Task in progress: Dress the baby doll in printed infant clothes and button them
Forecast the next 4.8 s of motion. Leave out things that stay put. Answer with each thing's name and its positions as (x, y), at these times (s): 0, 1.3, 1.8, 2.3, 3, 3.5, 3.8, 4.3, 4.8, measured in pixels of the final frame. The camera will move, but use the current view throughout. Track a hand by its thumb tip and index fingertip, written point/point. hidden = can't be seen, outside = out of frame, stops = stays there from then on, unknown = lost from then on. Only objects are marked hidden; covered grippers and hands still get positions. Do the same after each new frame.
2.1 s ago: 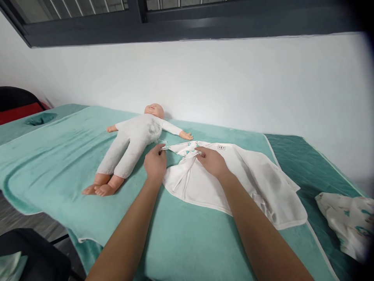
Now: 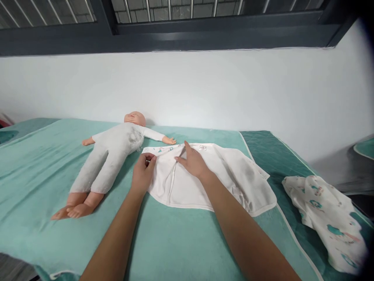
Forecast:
baby doll with white cloth body: (116, 144) (116, 144) (117, 148) (118, 148) (207, 164) (211, 166) (211, 166) (211, 173) (213, 174)
white printed infant shirt: (207, 176) (209, 177) (204, 184) (204, 184) (204, 184) (204, 184) (204, 184) (207, 187) (185, 185)
left hand: (155, 158)/(154, 158) (117, 172)/(122, 168) (98, 148)/(106, 151) (103, 146)/(115, 147) (196, 162)/(195, 154) (196, 166)/(196, 162) (191, 165)/(196, 164) (184, 170)/(190, 171) (179, 158)/(176, 153)
right hand: (178, 156)/(186, 141) (186, 162)/(190, 151) (133, 125)/(147, 122) (123, 119)/(133, 120) (208, 123)/(205, 125) (217, 132)/(220, 129) (225, 141)/(228, 133) (180, 156)/(177, 146) (180, 150)/(181, 145)

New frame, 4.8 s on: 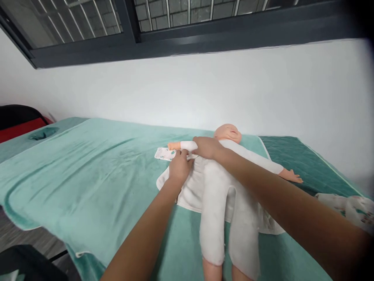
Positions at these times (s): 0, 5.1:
baby doll with white cloth body: (227, 180) (235, 176)
left hand: (191, 159)/(189, 155) (186, 152)/(186, 151)

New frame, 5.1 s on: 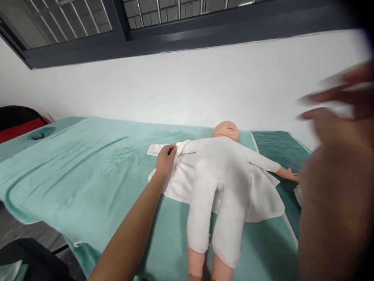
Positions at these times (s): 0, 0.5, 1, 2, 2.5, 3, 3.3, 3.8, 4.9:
baby doll with white cloth body: (220, 171) (221, 172) (217, 168) (205, 169) (206, 169) (209, 172) (209, 180) (203, 176) (200, 178)
white printed infant shirt: (184, 178) (186, 177) (183, 176) (193, 159) (194, 161) (234, 195) (237, 196) (231, 182) hidden
left hand: (176, 149)/(177, 148) (178, 150)/(176, 150) (184, 147)/(182, 147) (189, 175)/(189, 162) (207, 190)/(217, 189) (224, 147)/(222, 138) (243, 156)/(250, 146) (231, 152)/(236, 146) (224, 150)/(228, 149)

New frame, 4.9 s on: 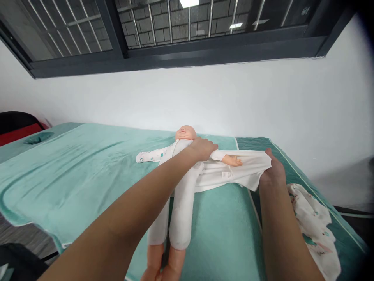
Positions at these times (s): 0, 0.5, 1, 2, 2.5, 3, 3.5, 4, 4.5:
baby doll with white cloth body: (184, 180) (186, 182) (186, 180) (181, 172) (181, 172) (181, 173) (181, 177) stops
white printed infant shirt: hidden hidden (207, 178) (197, 158) (186, 163) (184, 162) (185, 167) stops
left hand: (207, 154)/(211, 153) (210, 159)/(214, 156) (213, 160)/(212, 157) (189, 136)/(192, 134) (188, 136)/(187, 136) (193, 141)/(186, 144) (177, 141)/(177, 139) (158, 201)/(162, 193) (160, 193)/(163, 193)

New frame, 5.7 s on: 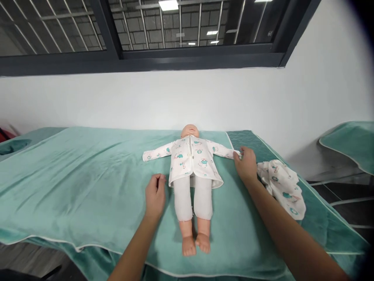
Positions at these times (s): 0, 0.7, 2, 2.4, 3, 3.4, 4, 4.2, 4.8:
baby doll with white cloth body: (192, 165) (192, 165) (192, 165) (192, 165) (192, 165) (192, 165) (194, 158) stops
white printed infant shirt: (192, 157) (191, 158) (192, 159) (194, 159) (194, 157) (194, 159) (196, 153) stops
left hand: (162, 177)/(166, 180) (166, 177)/(168, 182) (148, 159)/(146, 150) (140, 156)/(141, 150) (139, 158)/(140, 150) (143, 155)/(144, 153) (179, 145)/(177, 148) (178, 143)/(177, 145) (167, 148)/(168, 145)
right hand: (235, 153)/(239, 147) (242, 153)/(240, 148) (231, 152)/(229, 148) (231, 152)/(230, 149) (219, 158)/(220, 158) (209, 153)/(206, 151) (213, 148)/(207, 145) (210, 145)/(204, 143) (220, 147)/(218, 144)

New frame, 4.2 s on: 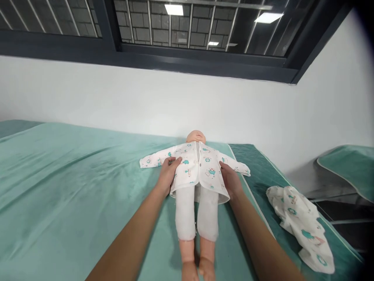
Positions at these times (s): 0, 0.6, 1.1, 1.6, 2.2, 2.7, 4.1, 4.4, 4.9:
left hand: (181, 158)/(178, 159) (165, 161)/(167, 158) (148, 155)/(149, 154) (145, 160)/(141, 155) (179, 164)/(179, 159) (194, 184)/(197, 180) (159, 163)/(155, 163) (152, 166)/(148, 159) (171, 166)/(171, 163)
right hand: (218, 163)/(210, 159) (227, 164)/(225, 160) (248, 166)/(248, 163) unknown

